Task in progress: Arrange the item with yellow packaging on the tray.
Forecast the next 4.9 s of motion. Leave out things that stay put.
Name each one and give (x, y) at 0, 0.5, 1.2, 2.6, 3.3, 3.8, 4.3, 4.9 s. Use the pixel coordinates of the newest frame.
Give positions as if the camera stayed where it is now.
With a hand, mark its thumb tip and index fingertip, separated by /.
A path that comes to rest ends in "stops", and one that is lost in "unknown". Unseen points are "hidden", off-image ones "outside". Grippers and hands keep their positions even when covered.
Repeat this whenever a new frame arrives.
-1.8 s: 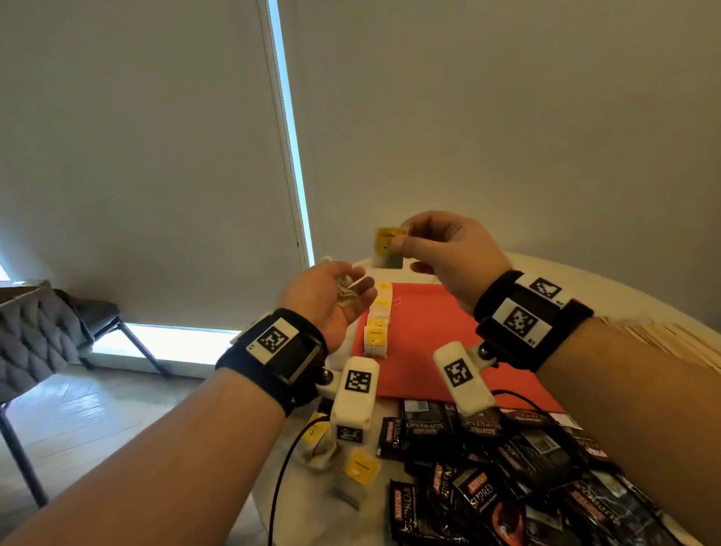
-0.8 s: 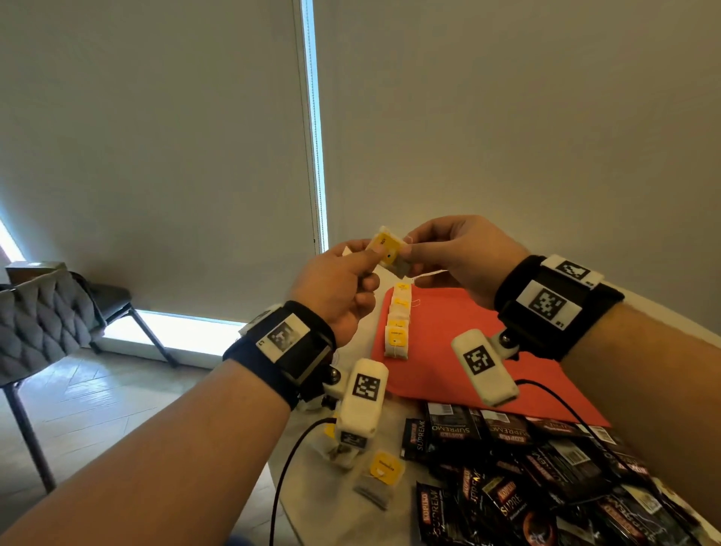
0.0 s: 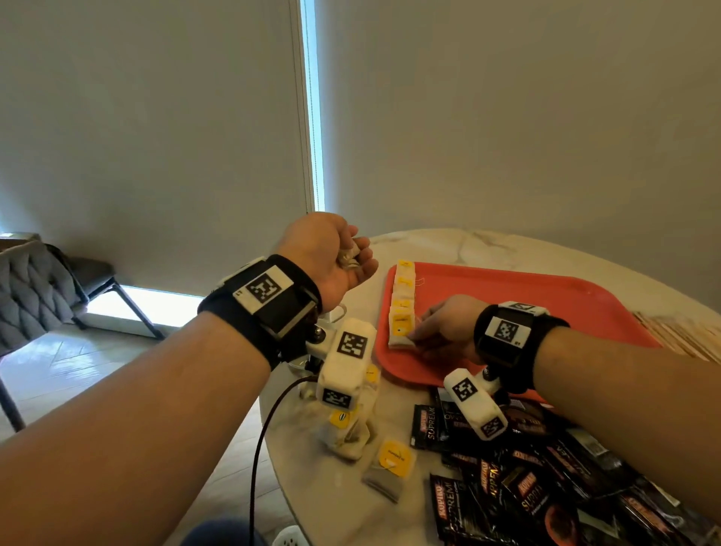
tea bag with yellow tag: hidden hidden (418, 254) (403, 334) (397, 348) (404, 351) stops
tea bag with yellow tag: (348, 256) (363, 246) hidden (361, 229) (360, 238) (405, 262) (424, 255) (408, 256)
left hand: (348, 254)/(357, 235) (362, 267)/(375, 240) (412, 290)/(417, 251) (358, 244)/(369, 239) (361, 239)/(358, 232) (401, 261)/(410, 256) (417, 229)/(413, 230) (405, 246)/(398, 241)
right hand: (412, 342)/(415, 338) (406, 343)/(415, 343) (424, 251)/(427, 252) (420, 339)/(428, 324) (402, 339)/(403, 337) (419, 238)/(407, 249) (435, 228)/(433, 229) (410, 250)/(413, 238)

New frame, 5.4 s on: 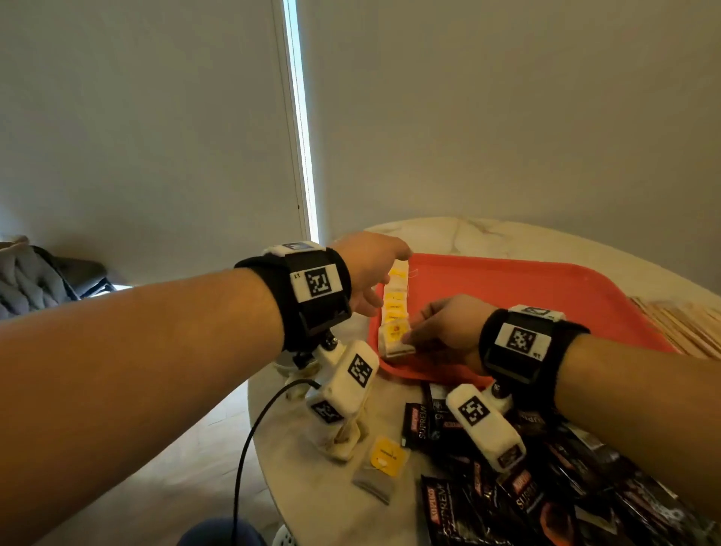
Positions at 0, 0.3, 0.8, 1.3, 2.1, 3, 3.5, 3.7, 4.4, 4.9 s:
left hand: (410, 252)/(394, 262) (405, 258)/(384, 270) (412, 272)/(386, 277) (411, 264)/(387, 272) (413, 254)/(389, 261) (411, 230)/(400, 242) (407, 219)/(394, 230) (411, 218)/(391, 234) (404, 224)/(383, 238) (404, 199)/(397, 213)
right hand: (401, 347)/(410, 335) (400, 346)/(405, 343) (418, 337)/(411, 346) (421, 319)/(419, 326) (415, 303)/(412, 316) (422, 254)/(418, 272) (424, 238)/(419, 258) (417, 236)/(414, 254) (417, 250)/(413, 271) (392, 283)/(394, 289)

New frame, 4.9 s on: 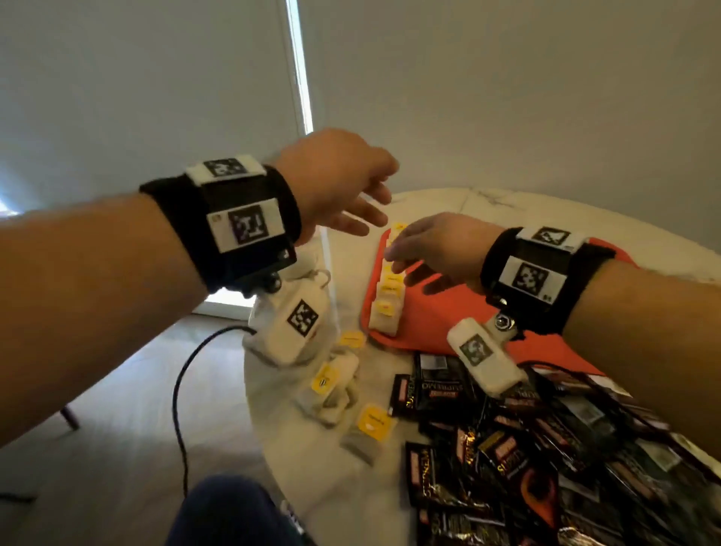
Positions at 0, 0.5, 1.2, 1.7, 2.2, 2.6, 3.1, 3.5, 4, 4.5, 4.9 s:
bunch of tea bags with yellow tags: (330, 387) (330, 387) (348, 399) (344, 408) (313, 404) (302, 384) (324, 233) (399, 203) (432, 259) (421, 239) (408, 240)
tea bag with yellow tag: (350, 342) hidden hidden (365, 365) (374, 411) (357, 361) (381, 293) (473, 211) (459, 234) (459, 216) (468, 216)
tea bag with yellow tag: (368, 432) (368, 432) (368, 432) (368, 432) (368, 432) (349, 390) (368, 322) (442, 227) hidden hidden hidden
left hand: (393, 162)/(387, 178) (313, 408)/(298, 422) (351, 420)/(325, 429) (344, 412)/(324, 408) (307, 424)/(296, 424) (309, 405)/(309, 389) (328, 238)/(338, 228) (413, 206)/(419, 209) (456, 208)/(465, 227) (455, 226)/(440, 215) (429, 226)/(424, 220)
right hand: (384, 252)/(387, 259) (335, 360)/(348, 340) (360, 385)/(332, 374) (367, 390)/(359, 362) (383, 446)/(362, 408) (362, 397)/(353, 356) (376, 329)/(380, 310) (460, 243)/(456, 223) (455, 262)/(461, 231) (463, 219)/(467, 209) (477, 198)/(473, 196)

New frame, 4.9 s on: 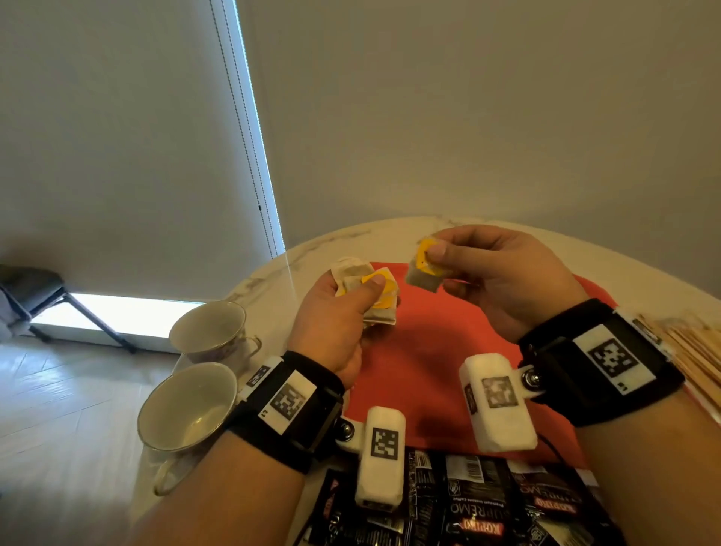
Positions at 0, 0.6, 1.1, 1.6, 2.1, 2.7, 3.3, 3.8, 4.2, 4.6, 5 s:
bunch of tea bags with yellow tags: (363, 287) (371, 281) (322, 277) (319, 276) (320, 277) (328, 273) (312, 270) (327, 264) (309, 261) (302, 260) (311, 262)
tea bag with yellow tag: (426, 266) (414, 278) (408, 250) (359, 263) (358, 268) hidden hidden hidden (352, 269) stops
tea bag with yellow tag: hidden hidden hidden hidden hidden (359, 263) (373, 267) (368, 264) (377, 243) (356, 287) hidden
left hand: (381, 276)/(376, 268) (406, 278)/(387, 262) (337, 266)/(327, 256) (337, 266)/(328, 255) (339, 266)/(329, 257) (373, 269)/(350, 255) (334, 257)/(330, 255) (358, 257)/(347, 247) (332, 251)/(321, 250) (325, 249)/(314, 249) (335, 252)/(324, 250)
right hand: (432, 249)/(428, 244) (408, 262)/(408, 256) (413, 258)/(420, 246) (360, 270)/(359, 263) (364, 265)/(365, 256) (354, 250)/(358, 253) (366, 244)/(372, 237) (359, 245)/(361, 236) (378, 248)/(400, 232) (355, 293)/(362, 287) (350, 274)/(359, 280)

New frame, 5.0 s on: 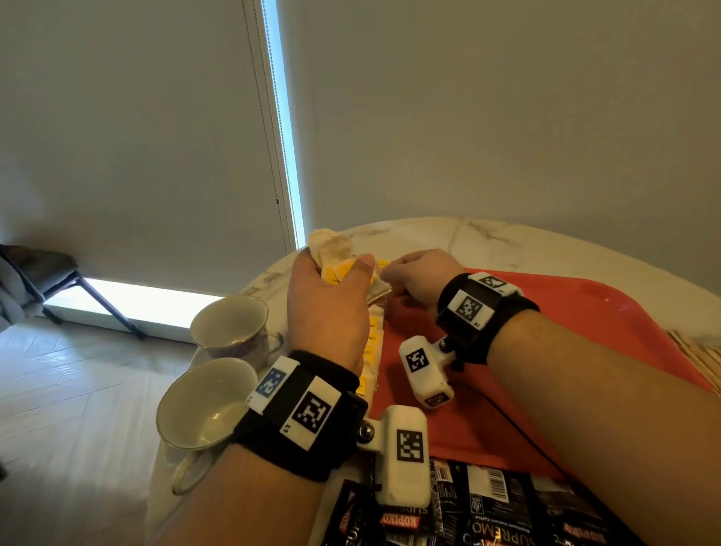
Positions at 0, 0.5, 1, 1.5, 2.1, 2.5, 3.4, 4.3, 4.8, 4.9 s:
bunch of tea bags with yellow tags: (340, 259) (355, 264) (362, 264) (356, 265) (338, 246) (333, 246) (370, 233) (303, 181) (282, 200) (285, 202)
tea bag with yellow tag: hidden hidden (397, 260) (419, 249) (399, 247) (379, 298) hidden (369, 294) stops
tea bag with yellow tag: hidden hidden hidden hidden hidden hidden (414, 225) (365, 217) (373, 306) (372, 311)
left hand: (366, 250)/(354, 247) (393, 245)/(380, 249) (392, 260)/(395, 258) (361, 259)/(367, 250) (353, 250)/(349, 245) (350, 248)/(344, 241) (397, 229)/(406, 225) (339, 202)/(335, 194) (283, 195)/(289, 198) (287, 196)/(294, 199)
right hand: (374, 273)/(382, 280) (392, 286)/(388, 263) (405, 261)/(410, 257) (428, 234)/(431, 231) (407, 257)/(417, 240) (378, 311)/(392, 303) (414, 228)/(414, 228) (378, 231)/(384, 187) (384, 322)/(398, 304) (378, 322)/(392, 305)

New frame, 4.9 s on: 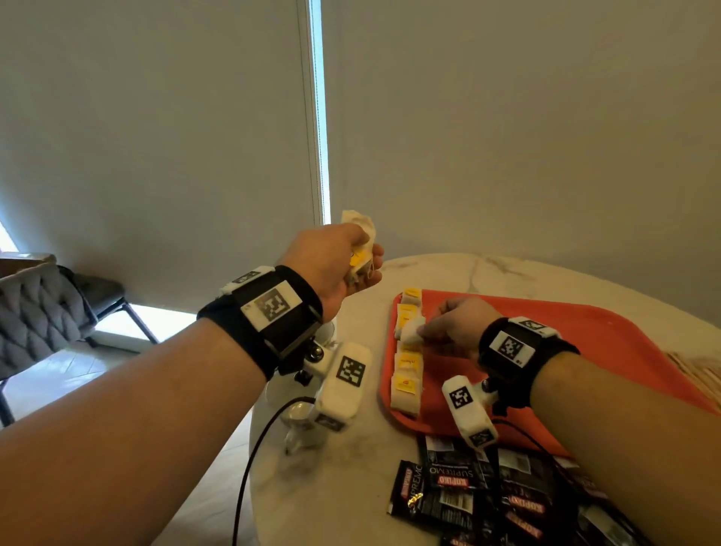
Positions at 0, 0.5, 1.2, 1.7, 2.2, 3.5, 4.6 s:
bunch of tea bags with yellow tags: (358, 241) (369, 249) (409, 283) (383, 263) (359, 278) (348, 273) (381, 312)
tea bag with yellow tag: hidden hidden hidden (393, 296) (402, 268) (406, 335) (419, 349)
left hand: (360, 237)/(365, 239) (368, 247)/(377, 249) (410, 291)/(412, 277) (388, 263)/(389, 263) (366, 258)/(361, 263) (347, 291)/(356, 265) (387, 310)/(388, 308)
right hand: (420, 338)/(431, 324) (411, 337)/(414, 338) (429, 265)/(427, 266) (385, 302)/(396, 295) (408, 260)/(414, 249) (409, 335)/(414, 335) (436, 425)/(456, 425)

